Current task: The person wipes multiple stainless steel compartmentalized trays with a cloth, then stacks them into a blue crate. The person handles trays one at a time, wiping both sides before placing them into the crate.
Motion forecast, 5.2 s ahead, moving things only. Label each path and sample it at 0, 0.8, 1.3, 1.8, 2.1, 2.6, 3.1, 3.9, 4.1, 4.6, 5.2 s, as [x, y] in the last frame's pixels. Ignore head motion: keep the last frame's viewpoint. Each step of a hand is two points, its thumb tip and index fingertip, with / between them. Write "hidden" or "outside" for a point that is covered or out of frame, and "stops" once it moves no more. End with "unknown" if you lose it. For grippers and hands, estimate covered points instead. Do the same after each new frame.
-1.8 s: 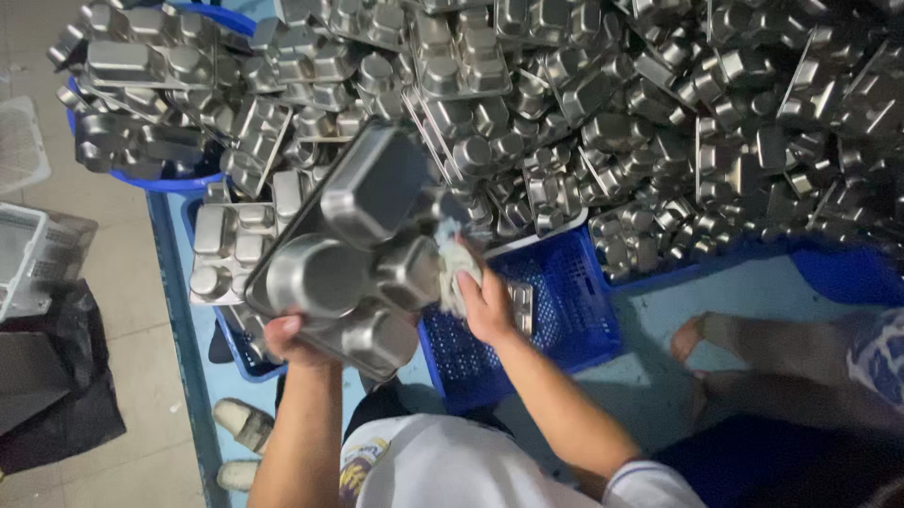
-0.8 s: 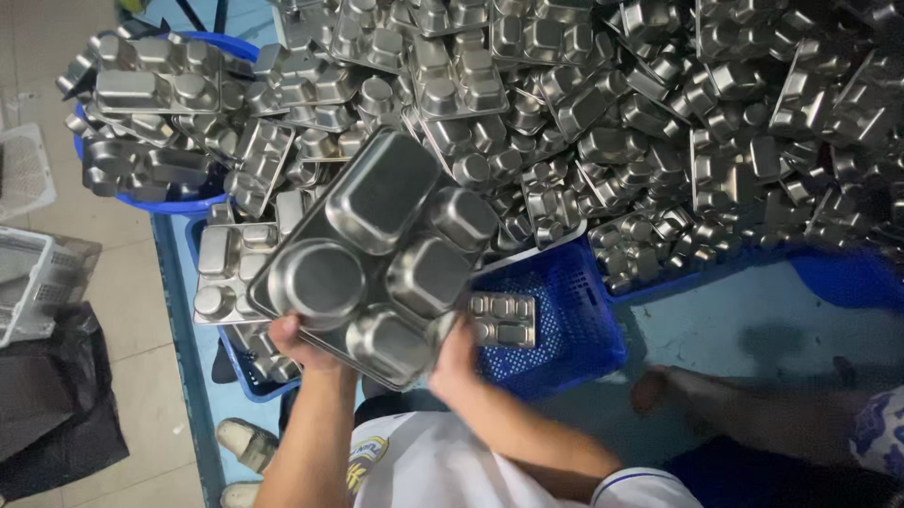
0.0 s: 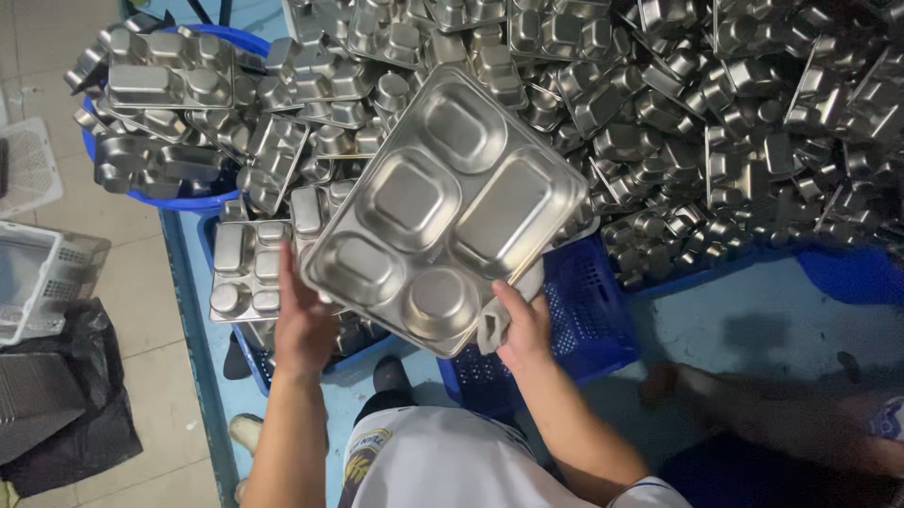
white wiping cloth: [506, 310] [512, 244] [463, 316] [601, 314] [565, 403] [584, 389] [476, 378] [404, 280] [383, 273] [398, 283] [379, 228]
steel compartment tray: [445, 212] [405, 250] [470, 253] [469, 291] [480, 349] [505, 310] stops
steel compartment tray: [319, 214] [319, 214] [319, 214] [319, 214] [319, 214] [319, 214] [319, 214] [319, 214] [347, 247] [354, 254] [370, 250]
left hand: [337, 317]/[300, 239] [331, 305]/[352, 269] [407, 296]/[408, 242] [401, 282]/[420, 267] [446, 319]/[443, 324] [463, 359]/[443, 342] [465, 366]/[457, 349] [349, 311]/[329, 300] [337, 290]/[310, 277] [305, 294]/[303, 295] [330, 294]/[346, 296]
right hand: [498, 291]/[501, 263] [453, 287]/[468, 250] [445, 339]/[445, 327] [607, 306]/[611, 295] [555, 370]/[562, 359] [582, 371]/[587, 371] [487, 363]/[477, 357] [420, 276]/[415, 273] [391, 259]/[400, 257] [403, 263]/[401, 266] [384, 263]/[389, 250]

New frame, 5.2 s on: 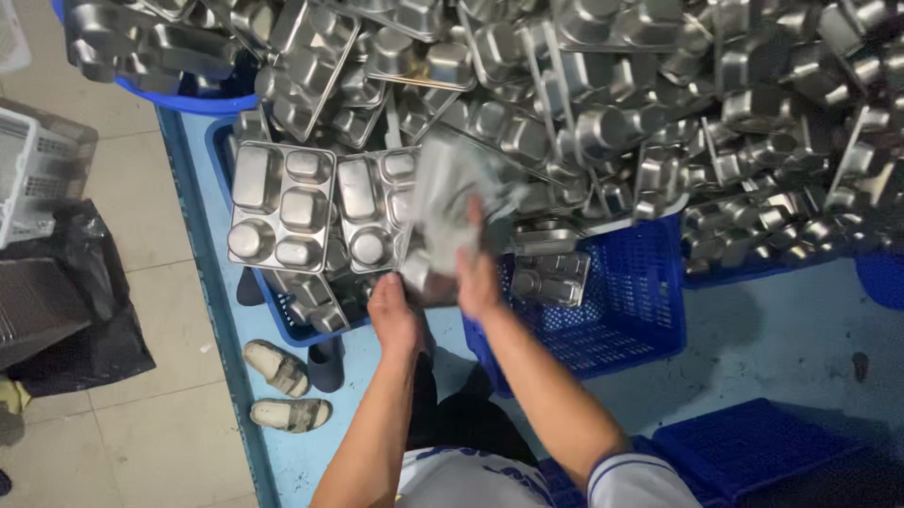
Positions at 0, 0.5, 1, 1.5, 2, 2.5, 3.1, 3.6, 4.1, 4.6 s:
white wiping cloth: [459, 198] [573, 346] [632, 483] [567, 476] [576, 398] [620, 334] [641, 405] [728, 412] [730, 408] [531, 458]
steel compartment tray: [445, 226] [717, 483] outside outside outside outside outside outside outside outside
left hand: [391, 277]/[409, 280] [571, 433]/[533, 334] outside/[543, 370] [472, 460]/[490, 371] outside/[428, 401] outside/[456, 420] outside/[411, 427] outside/[471, 507] outside outside/[540, 444]
right hand: [464, 248]/[466, 226] [557, 400]/[543, 305] outside/[593, 455] outside/[570, 450] [548, 435]/[599, 375] [582, 354]/[625, 310] [672, 396]/[621, 362] [797, 441]/[738, 372] [739, 382]/[715, 336] [592, 381]/[541, 362]

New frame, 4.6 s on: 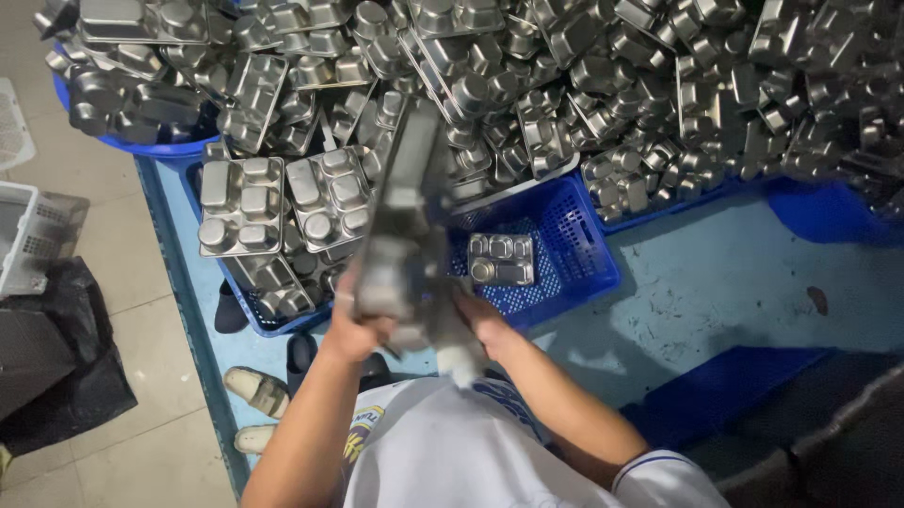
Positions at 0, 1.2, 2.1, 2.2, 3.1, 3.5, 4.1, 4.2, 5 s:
white wiping cloth: [456, 346] [570, 225] [540, 298] [599, 249] [549, 282] [546, 305] [565, 377] [568, 381] [545, 352]
steel compartment tray: [405, 226] [486, 235] [514, 282] [502, 280] [488, 279] [464, 282] [491, 344] [493, 354] [502, 255]
left hand: [398, 324]/[394, 239] [464, 255]/[472, 238] [531, 280]/[519, 261] [524, 277]/[517, 258] [490, 280]/[485, 253] [447, 273]/[447, 251] [463, 341]/[456, 335] [473, 344]/[467, 354] [510, 332]/[497, 323]
right hand: [479, 266]/[453, 276] [561, 286]/[567, 246] [560, 301]/[554, 279] [613, 267]/[614, 239] [555, 285]/[549, 265] [543, 300]/[535, 287] [565, 351]/[560, 347] [567, 351]/[568, 349] [542, 338]/[542, 317]

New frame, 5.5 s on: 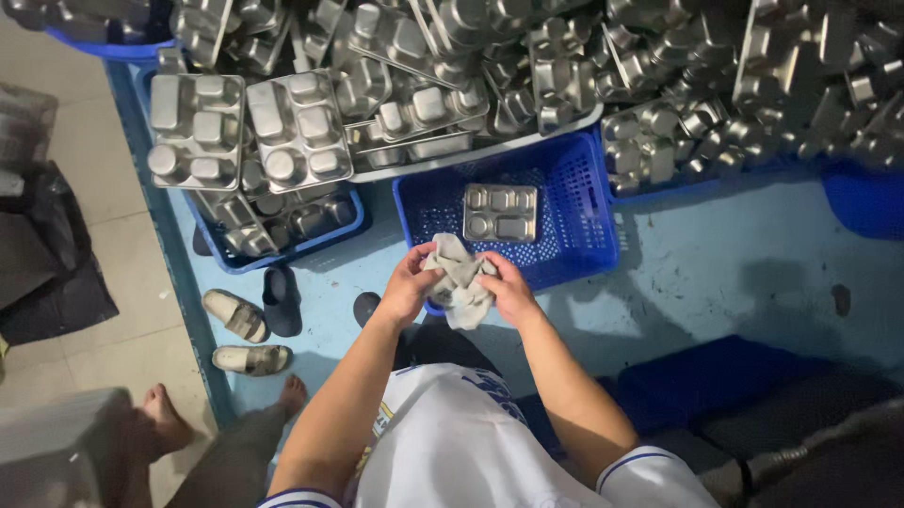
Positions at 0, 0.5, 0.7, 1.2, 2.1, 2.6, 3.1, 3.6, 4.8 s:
white wiping cloth: [459, 279] [410, 268] [400, 271] [422, 263] [333, 233] [325, 225] [356, 260] [402, 268] [433, 290]
steel compartment tray: [196, 131] [196, 131] [196, 131] [196, 131] [196, 131] [233, 145] [205, 144] [241, 225] [296, 267]
left hand: [440, 272]/[439, 245] [384, 271]/[393, 234] [368, 277]/[391, 236] [385, 256]/[381, 255] [342, 260]/[327, 238] [183, 207]/[204, 209] [158, 199]/[179, 186] [182, 276]/[217, 273] [273, 273]/[288, 290]
right hand: [475, 278]/[470, 257] [440, 285]/[442, 276] [442, 288]/[439, 279] [462, 254]/[454, 247] [358, 232]/[356, 232] [338, 232]/[337, 226] [369, 260]/[367, 257] [414, 271]/[413, 254] [446, 300]/[437, 283]

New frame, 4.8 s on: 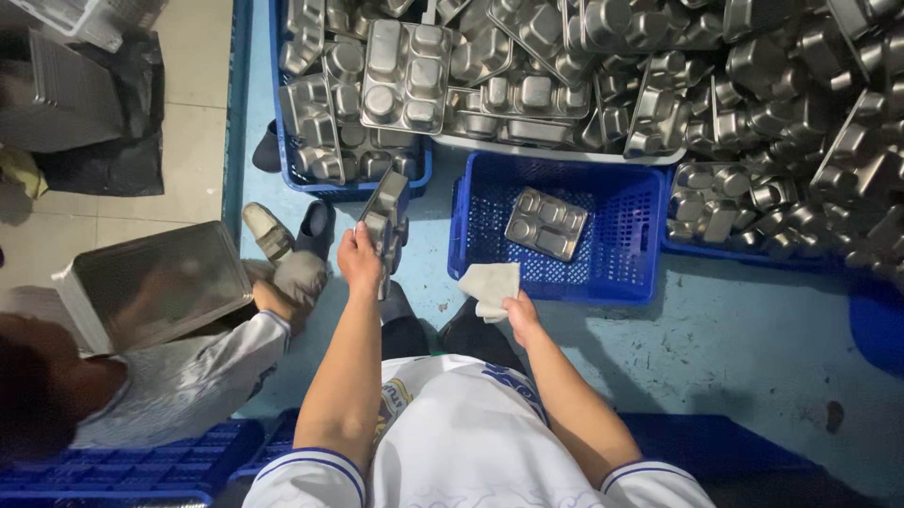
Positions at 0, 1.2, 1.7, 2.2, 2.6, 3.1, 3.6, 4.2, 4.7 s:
white wiping cloth: [492, 288] [436, 267] [442, 299] [485, 227] [476, 256] [549, 197] [569, 200] [510, 243] [434, 288]
steel compartment tray: [384, 226] [464, 217] [439, 228] [429, 223] [427, 228] [446, 268] [467, 289] [371, 273] [391, 222]
left hand: [361, 224]/[366, 244] [408, 290]/[443, 231] [421, 294]/[414, 178] [374, 275]/[403, 223] [362, 321]/[384, 190] [351, 344]/[405, 223] [398, 364]/[445, 243] [251, 331]/[310, 232] [331, 281]/[359, 197]
right hand: [502, 302]/[496, 283] [417, 310]/[422, 269] [439, 339]/[435, 302] [483, 293]/[475, 264] [450, 286]/[483, 236] [510, 223]/[549, 191] [593, 206]/[555, 176] [512, 183]/[487, 191] [482, 250]/[453, 255]

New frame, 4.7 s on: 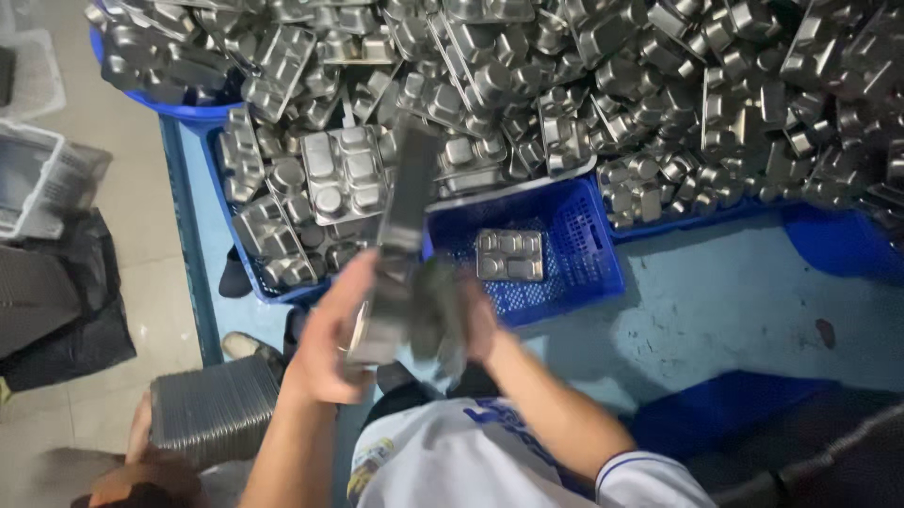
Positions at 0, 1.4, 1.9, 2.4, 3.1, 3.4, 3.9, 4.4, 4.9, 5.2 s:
white wiping cloth: [435, 325] [644, 222] [646, 211] [615, 236] [609, 250] [629, 231] [614, 206] [590, 226] [605, 268] [587, 260]
steel compartment tray: [395, 254] [542, 221] [551, 220] [531, 231] [572, 201] [552, 211] [586, 245] [579, 256] [578, 246] [593, 223]
left hand: [365, 313]/[361, 249] [511, 261]/[511, 247] [534, 261]/[518, 237] [487, 263]/[493, 247] [529, 234]/[526, 216] [491, 244]/[508, 232] [537, 274]/[534, 253] [541, 280]/[532, 260] [533, 260]/[532, 249] [575, 248]/[557, 224]
right hand: [463, 276]/[440, 292] [590, 231]/[587, 227] [600, 228]/[598, 226] [644, 229]/[630, 209] [581, 311]/[576, 266] [600, 286]/[587, 261] [589, 243]/[599, 214] [589, 238]/[588, 221] [600, 270]/[596, 260] [562, 286]/[559, 279]

